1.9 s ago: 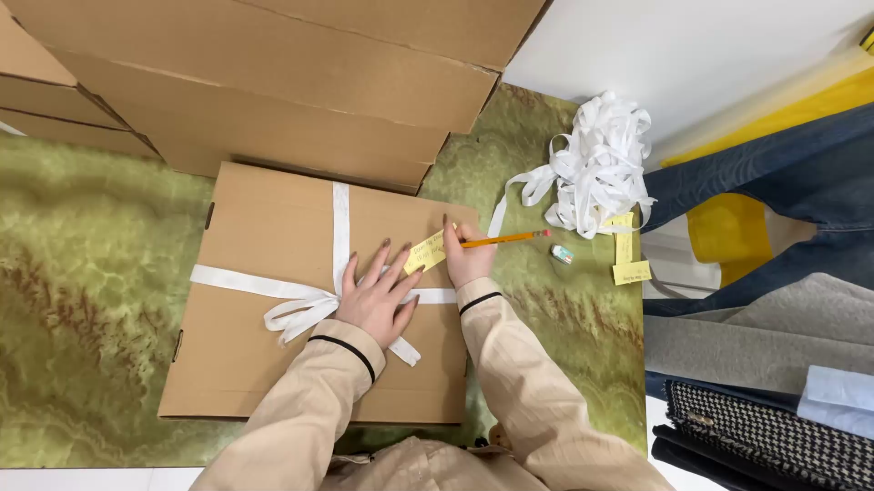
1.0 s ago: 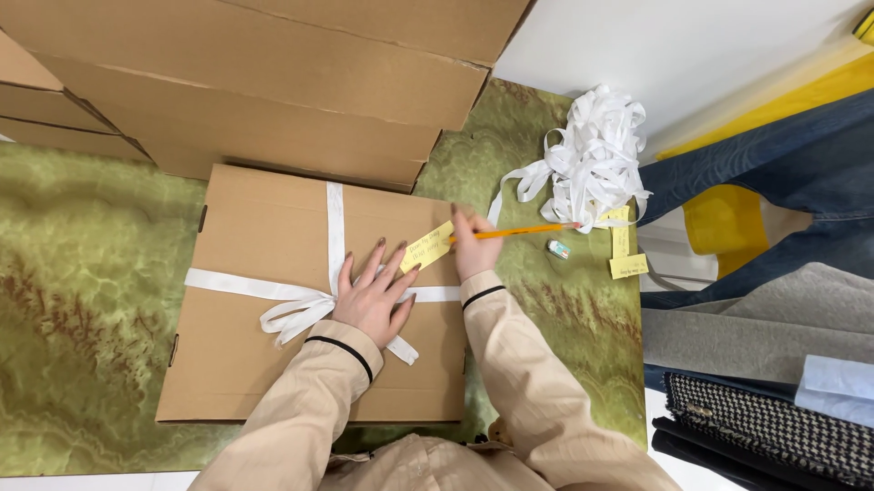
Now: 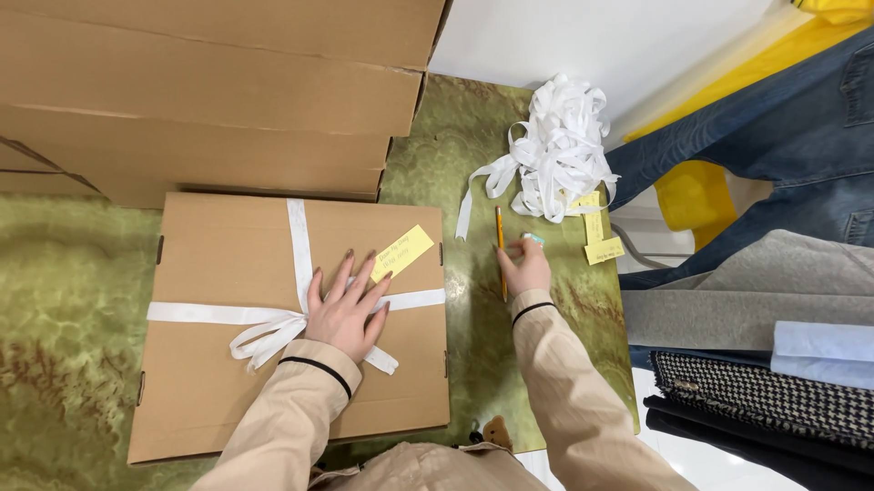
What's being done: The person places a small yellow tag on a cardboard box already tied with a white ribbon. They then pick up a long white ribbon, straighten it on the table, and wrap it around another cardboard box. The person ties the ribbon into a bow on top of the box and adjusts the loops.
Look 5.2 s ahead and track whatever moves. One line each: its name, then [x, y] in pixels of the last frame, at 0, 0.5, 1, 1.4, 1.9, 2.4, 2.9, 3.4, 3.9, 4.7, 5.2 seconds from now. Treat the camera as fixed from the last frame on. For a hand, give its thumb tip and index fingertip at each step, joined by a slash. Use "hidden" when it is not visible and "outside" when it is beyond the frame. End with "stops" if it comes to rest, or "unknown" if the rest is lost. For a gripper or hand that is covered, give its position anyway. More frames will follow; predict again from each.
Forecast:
yellow paper tag: [402, 254] [396, 265] [401, 276] [387, 271] [396, 288] [408, 305] [404, 304] outside stops
cardboard box tied with white ribbon: [298, 321] [298, 321] [298, 321] [298, 321] [298, 321] [298, 321] [298, 321] [297, 320] [301, 317] [274, 399] outside
left hand: [386, 306]/[389, 279] [386, 307]/[391, 287] [379, 312]/[366, 293] [375, 307]/[357, 305] [372, 307]/[360, 309] [371, 304]/[359, 305] [364, 306]/[355, 289] [264, 288]/[220, 251] [199, 326]/[147, 309] [156, 457]/[126, 442] outside
right hand: [498, 253]/[510, 249] [407, 265]/[403, 242] [407, 274]/[407, 263] [396, 268]/[396, 262] [407, 284]/[405, 280] [413, 300]/[410, 292] [402, 309]/[396, 294] [407, 304]/[453, 250] [398, 335]/[454, 297] [380, 452]/[416, 397] outside/[371, 477]

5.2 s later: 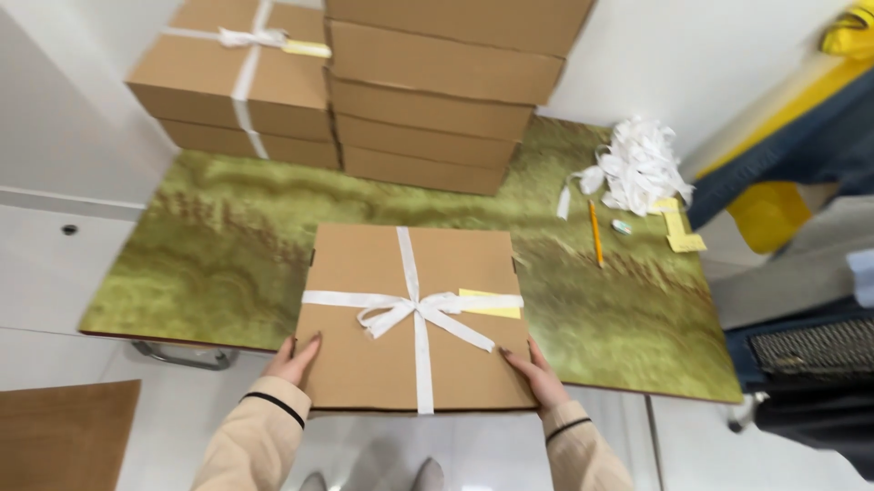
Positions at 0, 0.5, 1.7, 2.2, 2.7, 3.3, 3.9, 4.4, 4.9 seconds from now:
cardboard box tied with white ribbon: [414, 311] [282, 283] [233, 44] [278, 61] [292, 67] [290, 54] [283, 43] stops
left hand: [318, 335]/[305, 333] [108, 301]/[109, 296] outside/[83, 14] outside outside [156, 39]/[144, 9] [206, 168]/[189, 135] [302, 284]/[296, 257] [406, 300]/[404, 269]
right hand: [507, 352]/[514, 330] [312, 339]/[357, 301] [211, 7]/outside [215, 27]/[235, 1] [219, 31]/[243, 12] [208, 56]/[229, 26] [222, 177]/[251, 150] [306, 283]/[337, 262] [441, 310]/[474, 302]

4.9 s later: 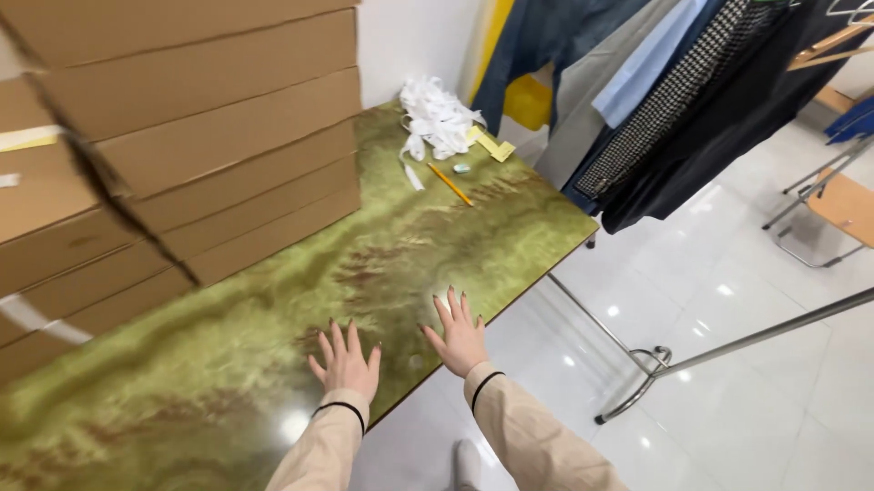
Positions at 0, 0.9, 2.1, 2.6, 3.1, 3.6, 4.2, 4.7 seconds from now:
long white ribbon: [410, 169] [410, 169] [407, 163] [396, 204] [388, 226] [387, 212] [382, 221] [387, 223]
left hand: [377, 345]/[351, 324] [432, 213]/[413, 207] [397, 187]/[394, 191] [381, 260]/[351, 268] [401, 202]/[398, 195] [397, 219]/[378, 220] [383, 230]/[380, 230] [416, 194]/[398, 190]
right hand: [421, 326]/[434, 299] [477, 213]/[480, 195] [449, 184]/[453, 181] [449, 179]/[454, 178] [447, 179]/[452, 177] [446, 180]/[451, 178] [448, 178]/[453, 178] [448, 164]/[451, 160]

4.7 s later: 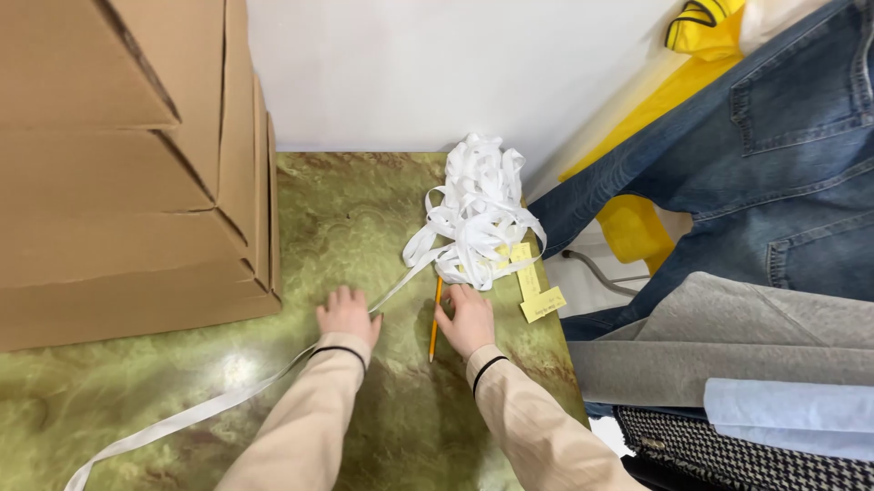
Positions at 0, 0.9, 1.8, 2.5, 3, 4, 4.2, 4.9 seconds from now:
long white ribbon: [303, 355] [274, 366] [232, 401] [264, 399] [228, 422] [177, 441] [167, 443] [166, 430]
left hand: [379, 319]/[358, 300] [358, 347]/[309, 300] [290, 369]/[293, 380] [300, 331]/[322, 373] [306, 386]/[289, 341] [235, 372]/[268, 412] [215, 376]/[253, 421] [255, 350]/[255, 370]
right hand: [438, 309]/[446, 304] [359, 308]/[354, 304] [379, 302]/[375, 296] [390, 355]/[374, 288] [337, 342]/[335, 341] [355, 339]/[352, 335] [373, 307]/[368, 304] [379, 286]/[373, 304]

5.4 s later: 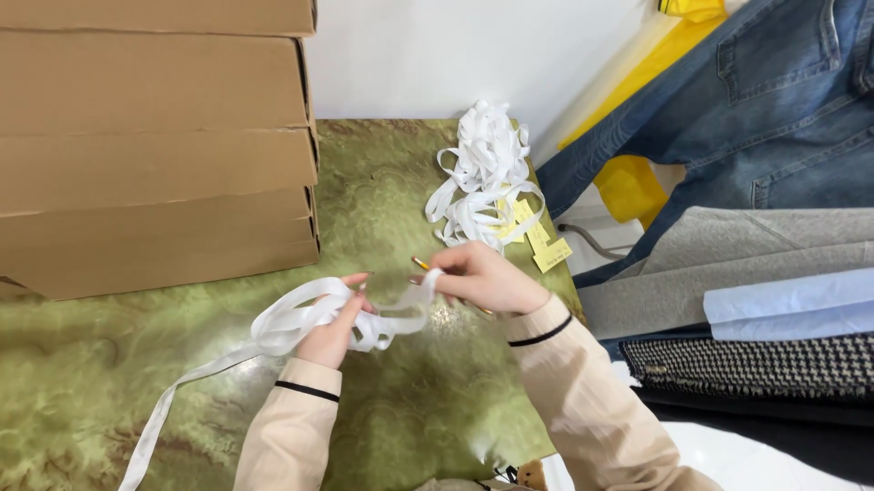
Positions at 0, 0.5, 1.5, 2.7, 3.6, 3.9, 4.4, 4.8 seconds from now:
long white ribbon: [314, 316] [327, 326] [335, 344] [357, 329] [295, 358] [284, 357] [224, 340] [243, 344]
left hand: [368, 296]/[377, 296] [364, 329]/[356, 324] [381, 365]/[371, 355] [119, 456]/[112, 459] [191, 419]/[179, 403] [153, 413]/[146, 412] [96, 409]/[55, 391] [120, 383]/[110, 380]
right hand: [428, 283]/[431, 296] [523, 356]/[529, 356] [449, 304]/[450, 275] [447, 331]/[459, 309] [387, 348]/[383, 312] [361, 328]/[363, 319] [341, 332]/[341, 300] [356, 319]/[358, 314]

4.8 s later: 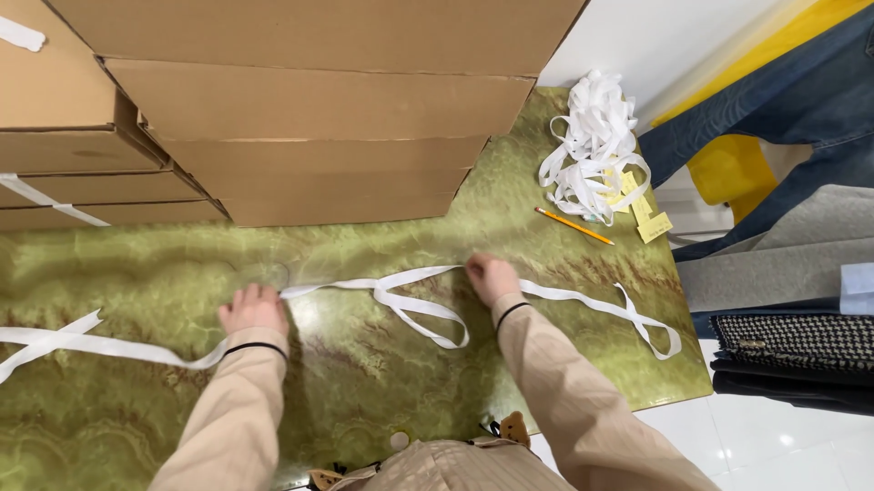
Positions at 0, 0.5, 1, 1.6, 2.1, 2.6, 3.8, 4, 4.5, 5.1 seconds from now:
long white ribbon: [376, 284] [344, 275] [358, 282] [361, 277] [360, 289] [361, 289] [359, 294] [360, 294] [360, 292] [358, 284]
left hand: [279, 306]/[271, 303] [151, 317]/[132, 320] [295, 295]/[289, 262] [284, 292]/[280, 290] [260, 295]/[248, 302] [278, 319]/[280, 303] [275, 321]/[279, 298] [273, 311]/[278, 301] [255, 313]/[260, 320] [300, 321]/[274, 291]
right hand: [470, 272]/[471, 268] [578, 247]/[581, 250] [459, 280]/[463, 245] [445, 287]/[450, 255] [446, 287]/[450, 255] [445, 287]/[450, 254] [445, 287]/[450, 255] [445, 287]/[450, 255] [445, 290]/[451, 257] [437, 299]/[448, 263]

